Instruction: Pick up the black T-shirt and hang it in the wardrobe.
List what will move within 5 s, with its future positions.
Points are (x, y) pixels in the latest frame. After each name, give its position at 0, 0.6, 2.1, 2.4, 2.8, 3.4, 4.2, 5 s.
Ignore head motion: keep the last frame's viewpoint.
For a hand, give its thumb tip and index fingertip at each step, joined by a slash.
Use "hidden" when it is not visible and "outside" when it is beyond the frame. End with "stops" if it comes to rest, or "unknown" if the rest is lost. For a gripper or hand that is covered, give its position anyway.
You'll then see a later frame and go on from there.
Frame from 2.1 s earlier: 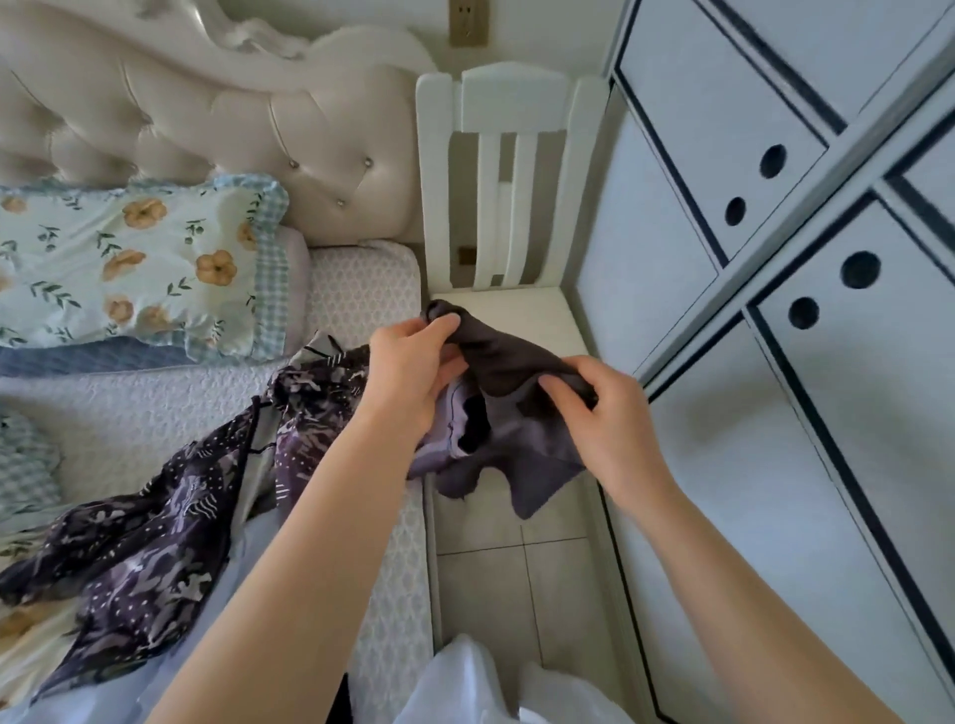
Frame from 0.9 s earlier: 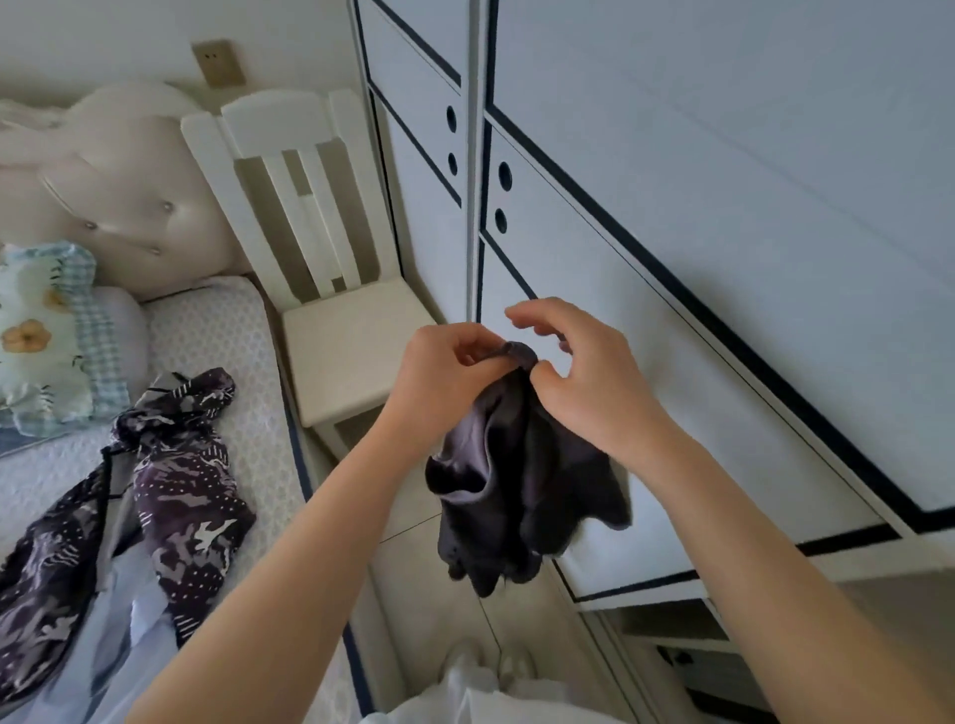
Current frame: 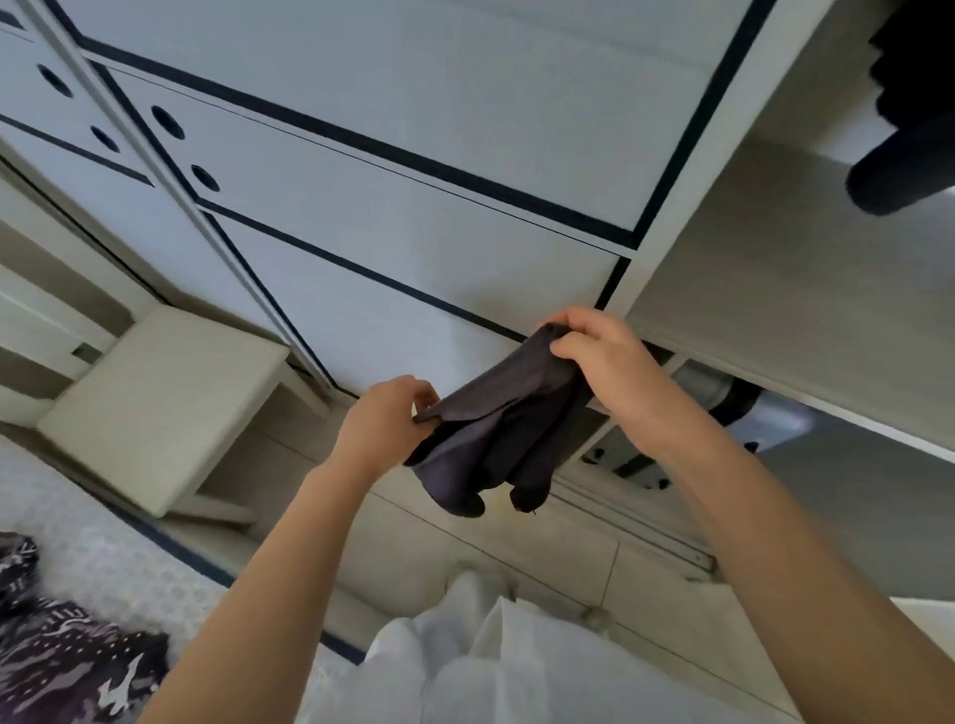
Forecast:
black T-shirt with grey collar: (504, 430) (752, 522) outside outside outside hidden hidden hidden
left hand: (438, 412)/(439, 408) (607, 415)/(606, 421) outside unknown
right hand: (546, 345)/(527, 349) (877, 453)/(869, 455) outside outside unknown

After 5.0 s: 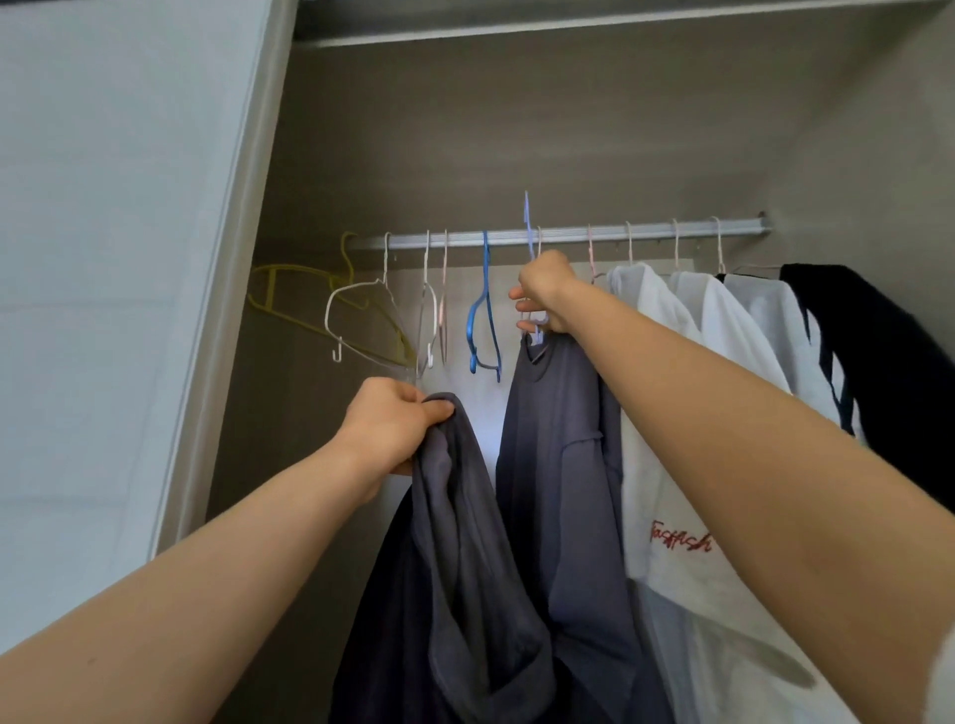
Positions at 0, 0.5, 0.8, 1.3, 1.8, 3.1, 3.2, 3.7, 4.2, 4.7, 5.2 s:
black T-shirt with grey collar: (445, 597) outside outside outside hidden hidden hidden hidden hidden hidden hidden
lavender wire hanger: (533, 284) (569, 354) (648, 477) outside outside hidden hidden outside outside outside outside
left hand: (450, 402)/(442, 421) (433, 447)/(432, 469) (451, 526)/(444, 548) outside outside unknown
right hand: (539, 277)/(515, 279) (566, 346)/(544, 344) (659, 459)/(620, 453) outside unknown

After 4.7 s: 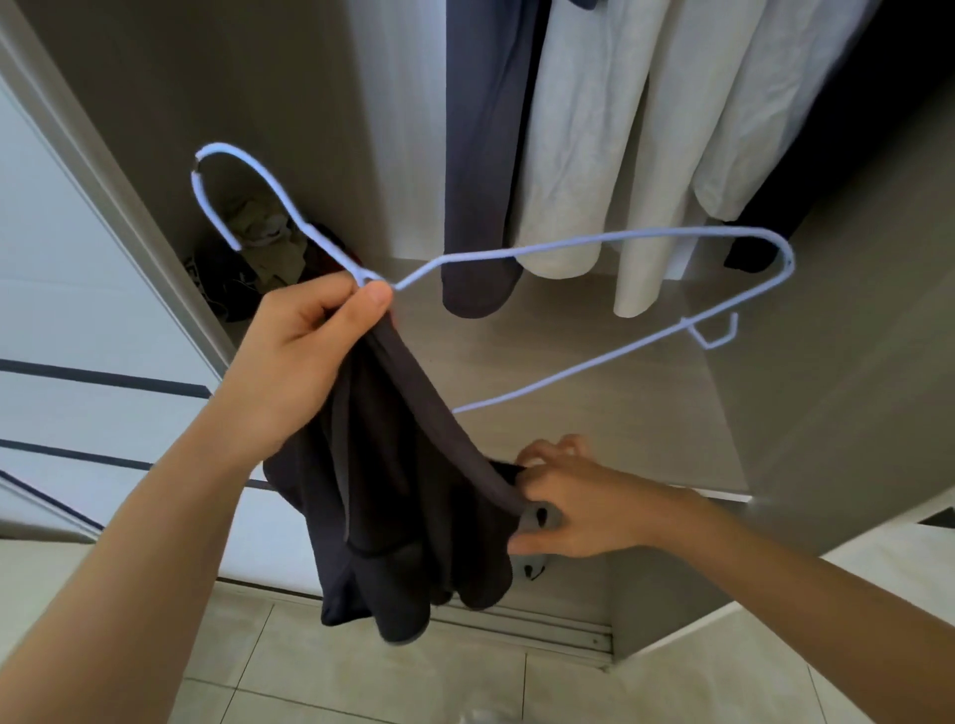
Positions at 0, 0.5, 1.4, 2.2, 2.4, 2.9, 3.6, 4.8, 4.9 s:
black T-shirt with grey collar: (400, 485) (401, 494) (470, 522) (503, 513) (512, 516) (502, 484) (499, 478) (517, 170) (497, 96)
lavender wire hanger: (425, 328) (405, 359) (445, 356) (529, 335) (513, 362) (540, 282) (505, 280) outside hidden
left hand: (392, 283)/(374, 338) (388, 352)/(392, 366) (431, 320)/(424, 349) (305, 338)/(312, 333) (311, 335)/(325, 334) (321, 325)/(331, 312) (392, 303)/(398, 312) outside outside
right hand: (507, 541)/(520, 517) (607, 434)/(620, 443) (557, 357)/(575, 367) (657, 320)/(636, 334) (665, 350)/(645, 356) (666, 284)/(653, 302) (640, 298)/(642, 326) outside outside

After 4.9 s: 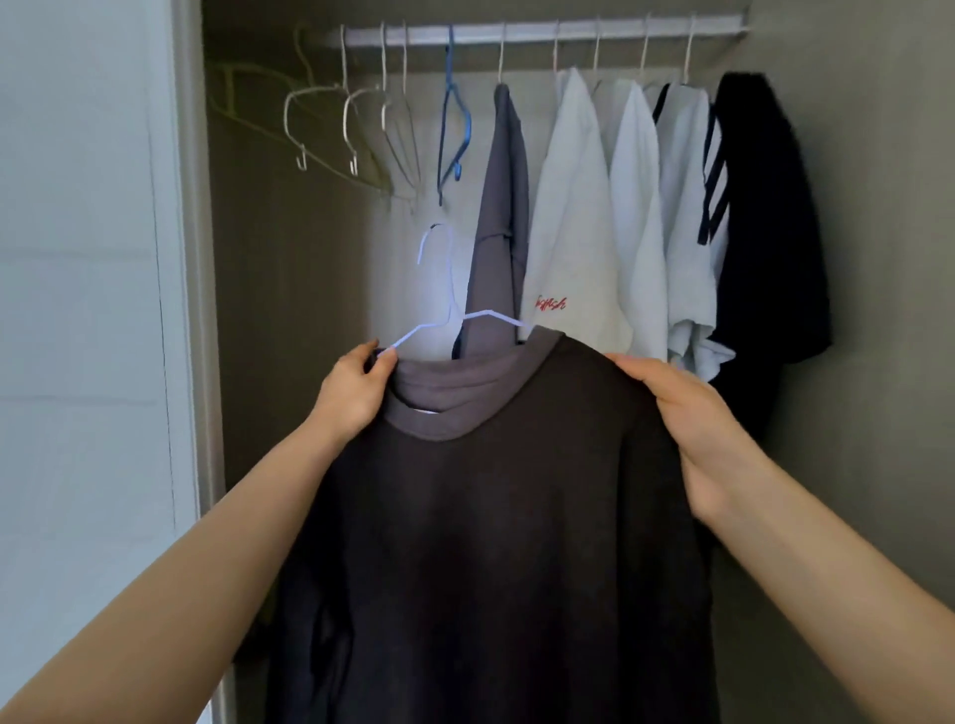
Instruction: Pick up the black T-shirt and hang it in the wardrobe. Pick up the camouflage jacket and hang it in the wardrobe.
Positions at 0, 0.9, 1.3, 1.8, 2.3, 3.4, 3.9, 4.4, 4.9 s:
black T-shirt with grey collar: (500, 545) (472, 405) (477, 355) (456, 308) (459, 304) (450, 357) (455, 344) (455, 344) hidden
lavender wire hanger: (455, 325) (440, 121) (447, 57) (461, 33) (454, 80) (447, 81) hidden hidden hidden
left hand: (392, 350)/(376, 339) (468, 239)/(471, 223) (504, 296)/(456, 192) (456, 232)/(454, 210) (448, 260)/(455, 238) (430, 330)/(429, 312) (399, 419)/(391, 389) outside outside
right hand: (602, 364)/(577, 368) (521, 165)/(497, 179) (489, 88)/(472, 96) (485, 50)/(478, 56) (470, 98)/(458, 114) (439, 247)/(448, 203) (440, 381)/(451, 330) outside/(380, 710) outside

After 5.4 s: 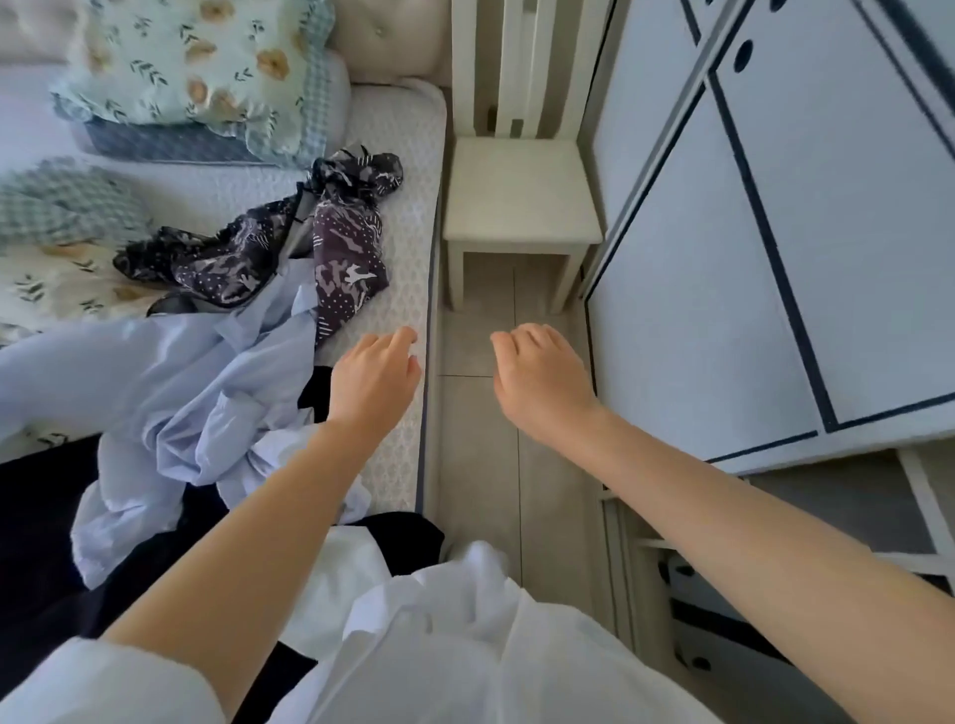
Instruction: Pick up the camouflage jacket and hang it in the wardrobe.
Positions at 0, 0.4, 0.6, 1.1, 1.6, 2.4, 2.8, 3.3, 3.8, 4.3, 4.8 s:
purple camouflage jacket: (291, 246) (291, 246) (291, 246) (291, 246) (291, 246) (299, 223) (315, 168) (343, 168) (357, 209) (371, 215) (376, 202)
left hand: (406, 353)/(408, 342) (380, 287)/(380, 281) (375, 255)/(374, 255) (328, 216)/(328, 229) (289, 241)/(283, 239) (260, 223)/(255, 229) (235, 113)/(232, 115) (286, 153)/(280, 153) (330, 205)/(309, 206) (338, 169)/(322, 176) (341, 159)/(326, 152)
right hand: (519, 371)/(516, 361) (479, 285)/(470, 282) (467, 246)/(460, 245) (399, 190)/(388, 190) (350, 217)/(322, 208) (407, 214)/(396, 217) (398, 147)/(386, 141) (433, 150)/(419, 150) (418, 167)/(425, 170) (386, 133)/(407, 155) (425, 128)/(425, 135)

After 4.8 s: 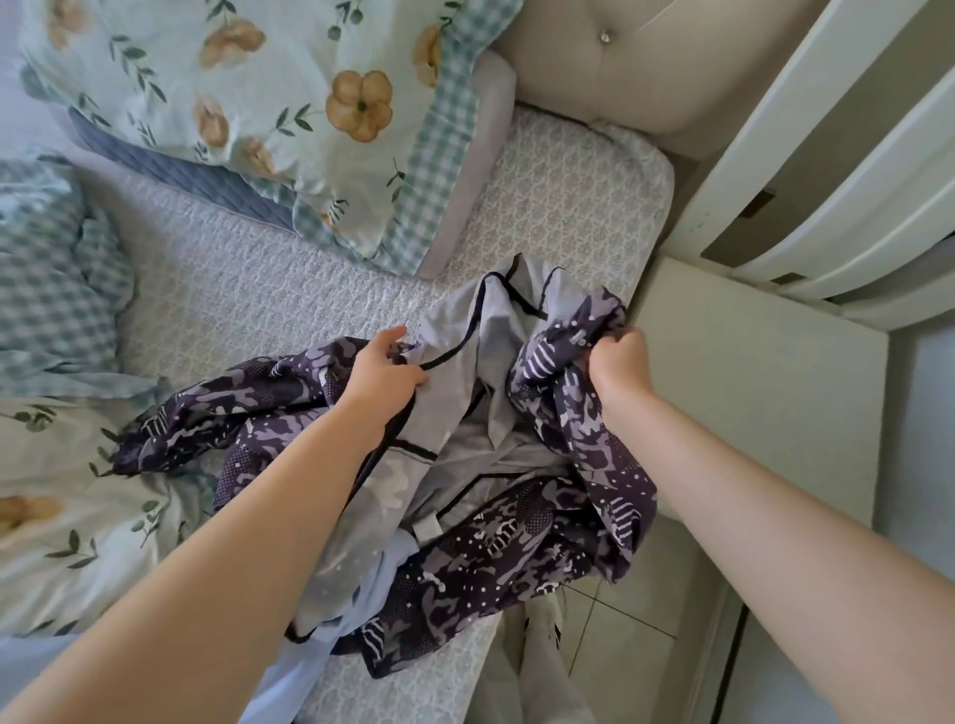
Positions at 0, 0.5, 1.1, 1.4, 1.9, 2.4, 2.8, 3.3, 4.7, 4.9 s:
purple camouflage jacket: (463, 455) (465, 476) outside hidden hidden hidden hidden hidden hidden hidden
left hand: (422, 373)/(404, 329) (422, 307)/(414, 303) (477, 251)/(509, 267) unknown
right hand: (617, 341)/(610, 337) (637, 369)/(709, 322) outside unknown

